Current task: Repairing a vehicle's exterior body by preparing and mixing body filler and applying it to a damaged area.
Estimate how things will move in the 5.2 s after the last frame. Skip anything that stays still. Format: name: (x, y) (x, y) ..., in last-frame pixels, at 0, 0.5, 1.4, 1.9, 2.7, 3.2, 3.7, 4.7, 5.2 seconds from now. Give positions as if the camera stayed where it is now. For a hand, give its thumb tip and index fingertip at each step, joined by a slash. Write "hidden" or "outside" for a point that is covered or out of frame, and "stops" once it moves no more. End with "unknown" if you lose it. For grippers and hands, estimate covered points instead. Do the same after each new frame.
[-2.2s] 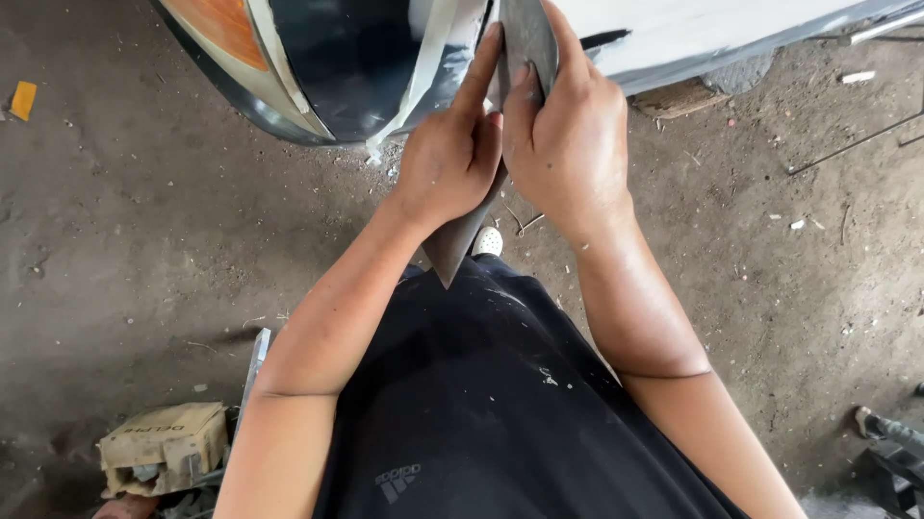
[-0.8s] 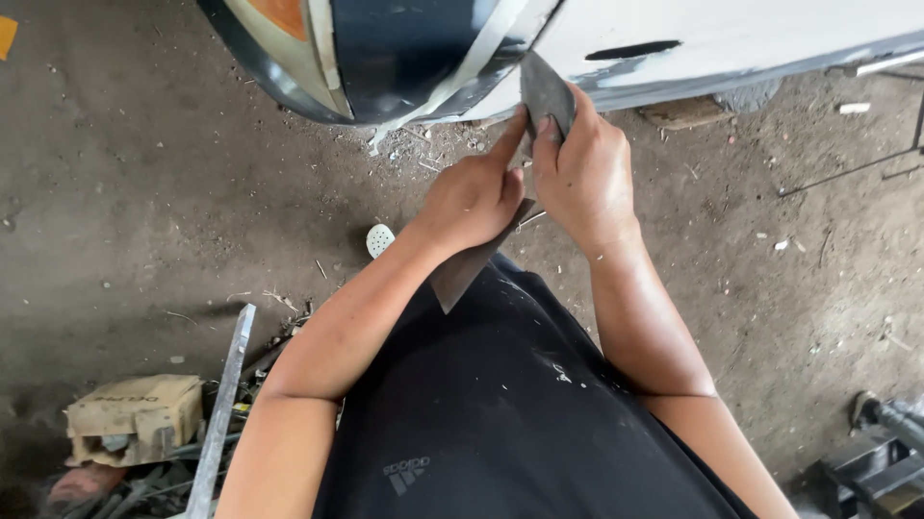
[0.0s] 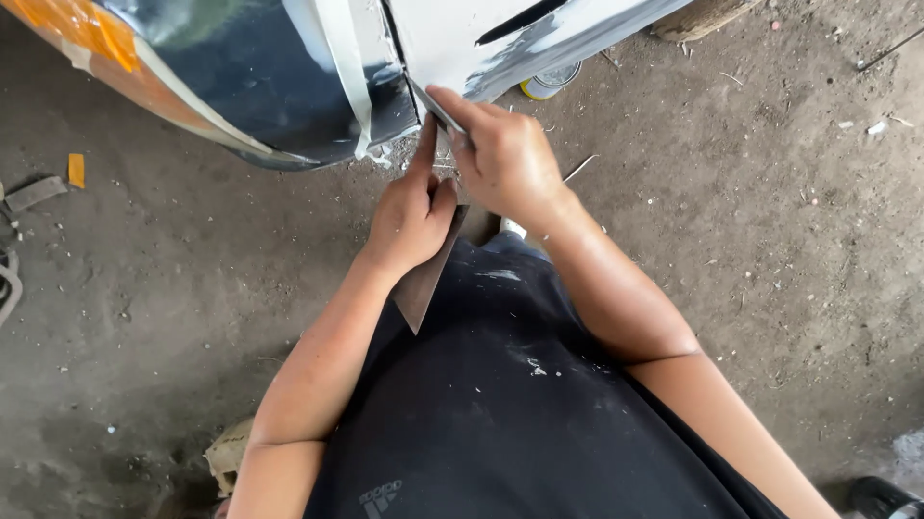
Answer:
metal putty scraper blade: (433, 107) (415, 65) (425, 38) (480, 72) (525, 71) (488, 83) (449, 167) (528, 137) (524, 147)
metal putty scraper blade: (424, 283) (421, 284) (383, 262) (352, 229) (224, 461) (151, 250) (76, 30) (284, 215) (371, 286)
strip of masking tape: (348, 65) (348, 65) (357, 49) (337, 17) (253, 323) hidden hidden hidden hidden
left hand: (449, 188)/(424, 113) (435, 180)/(414, 114) (380, 130)/(355, 110) (341, 70)/(332, 70) (144, 446)/(168, 440) unknown
right hand: (454, 130)/(431, 84) (440, 109)/(420, 31) (436, 61)/outside (499, 96)/(495, 72) (544, 90)/(536, 73) (511, 111)/(523, 71) (455, 192)/(460, 150) (540, 149)/(536, 126) (529, 163)/(529, 140)

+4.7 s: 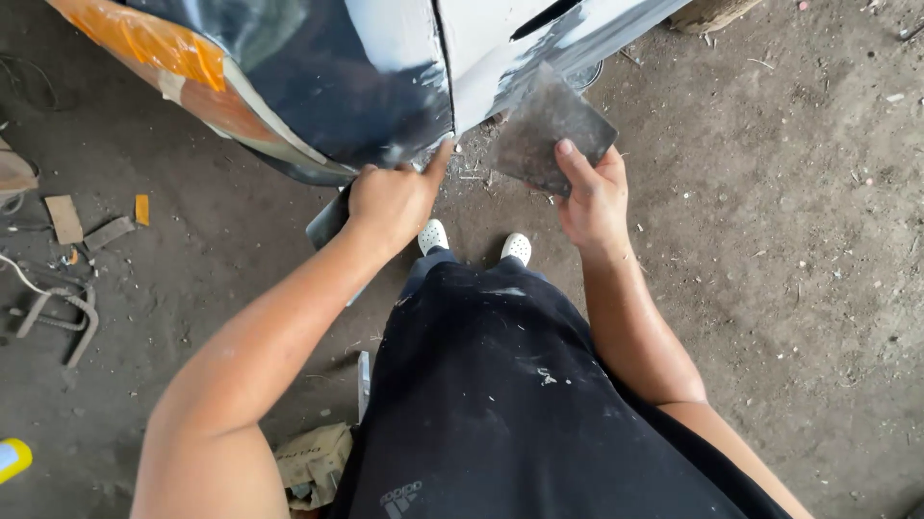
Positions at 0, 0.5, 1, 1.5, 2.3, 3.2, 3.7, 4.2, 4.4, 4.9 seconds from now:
metal putty scraper blade: (552, 133) (549, 144) (450, 105) (542, 71) (525, 53) hidden hidden (352, 293) (342, 337) (378, 289)
metal putty scraper blade: (329, 226) (411, 290) (369, 307) (333, 281) (274, 251) (302, 218) (354, 227) (365, 260) (351, 269) (374, 268)
left hand: (425, 176)/(443, 111) (466, 207)/(453, 178) (417, 224)/(409, 206) (372, 216)/(371, 216) (258, 213)/(277, 211) (257, 170)/(298, 166) (304, 181)/(356, 169) (312, 288)/(366, 244) (335, 298)/(366, 251) (356, 274)/(375, 231)
right hand: (565, 143)/(559, 122) (555, 159)/(553, 137) (470, 138)/(466, 83) (528, 83)/(533, 58) (565, 51)/(566, 31) unknown

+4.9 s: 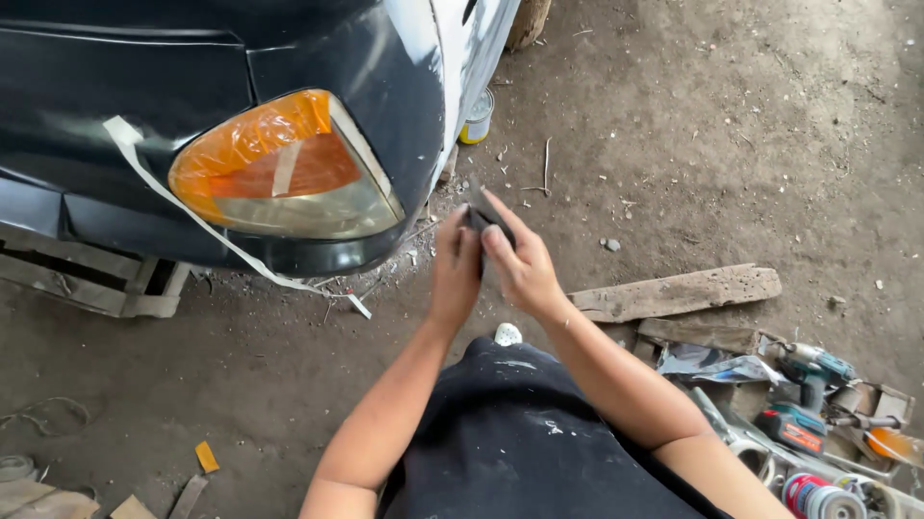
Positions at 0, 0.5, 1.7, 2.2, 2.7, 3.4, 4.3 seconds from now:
metal putty scraper blade: (494, 219) (434, 275) (494, 298) (493, 336) (539, 265) (531, 265) (602, 385)
metal putty scraper blade: (474, 231) (413, 209) (499, 289) (493, 336) (538, 272) (499, 262) (598, 377)
left hand: (467, 236)/(455, 210) (426, 236)/(421, 199) (430, 276)/(438, 272) (501, 305)/(500, 297) (450, 301)/(439, 299) (475, 283)/(499, 266) (596, 373)/(598, 375)
right hand: (489, 238)/(482, 203) (432, 274)/(424, 240) (508, 301)/(503, 290) (487, 326)/(498, 319) (568, 265)/(554, 261) (563, 293)/(532, 271) (656, 463)/(637, 430)

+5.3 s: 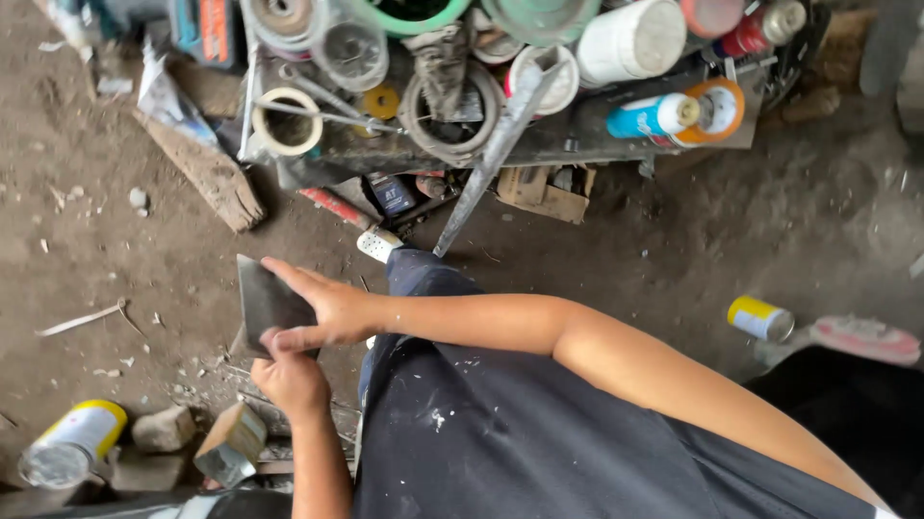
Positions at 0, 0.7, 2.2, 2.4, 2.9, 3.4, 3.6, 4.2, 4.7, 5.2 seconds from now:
metal putty scraper blade: (274, 306) (317, 258) outside outside outside outside outside outside outside outside
metal putty scraper blade: (266, 317) (323, 284) (18, 370) outside outside outside outside outside outside outside
left hand: (276, 330)/(293, 332) (293, 292)/(312, 266) outside outside outside outside outside outside outside outside
right hand: (284, 343)/(270, 258) (328, 293)/(316, 280) outside outside outside outside outside outside outside outside

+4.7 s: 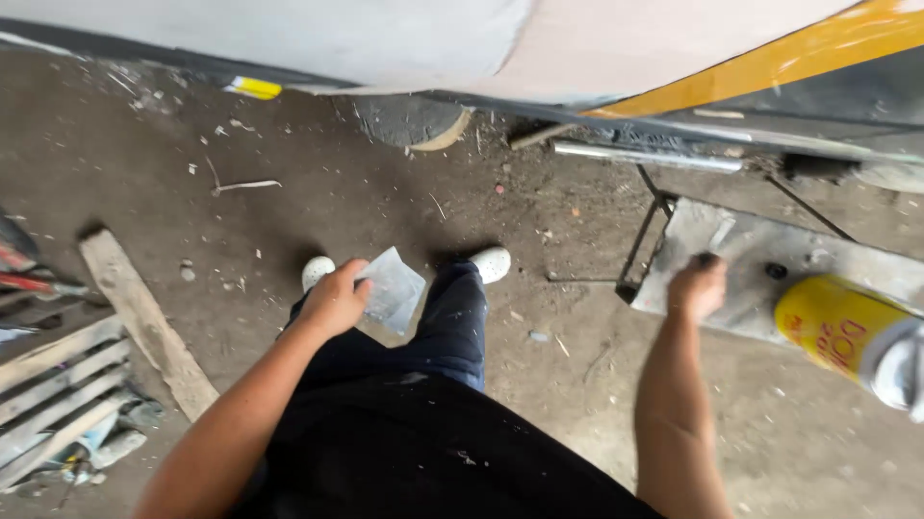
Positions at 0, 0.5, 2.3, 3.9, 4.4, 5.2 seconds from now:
metal putty scraper blade: (390, 290) (222, 299) hidden hidden hidden outside
metal putty scraper blade: (387, 296) (220, 304) hidden hidden hidden outside
black-handled screwdriver: (710, 252) (307, 271) outside outside outside outside
left hand: (371, 281)/(366, 261) (191, 290)/(191, 264) outside outside unknown
right hand: (690, 255)/(703, 256) (313, 292)/(321, 269) outside outside outside outside

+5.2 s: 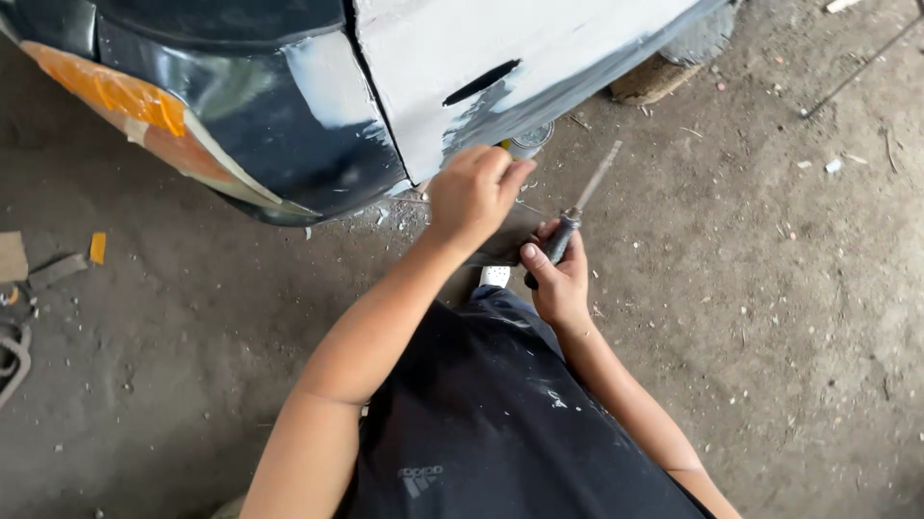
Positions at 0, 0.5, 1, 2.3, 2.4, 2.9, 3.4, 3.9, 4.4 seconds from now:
metal putty scraper blade: (508, 238) (574, 248) (509, 374) (502, 498) (503, 493) (481, 398) (520, 333) (644, 322) (839, 287)
metal putty scraper blade: (502, 242) (569, 251) (502, 374) (495, 491) (499, 487) (495, 361) (514, 323) (636, 315) (846, 283)
black-handled screwdriver: (572, 216) (636, 278) (523, 425) hidden hidden hidden hidden hidden hidden
left hand: (533, 165)/(504, 178) (537, 283)/(539, 282) (478, 373)/(487, 373) (493, 492)/(497, 492) (496, 492)/(505, 481) (485, 356)/(510, 348) (499, 328)/(528, 310) (652, 306)/(656, 297) (901, 280)/outside
right hand: (529, 251)/(542, 238) (583, 274)/(601, 270) (497, 424)/(512, 423) (488, 516)/outside (487, 500)/(525, 510) (458, 411)/(495, 391) (518, 344)/(539, 328) (652, 336)/(657, 324) (812, 281)/(804, 277)

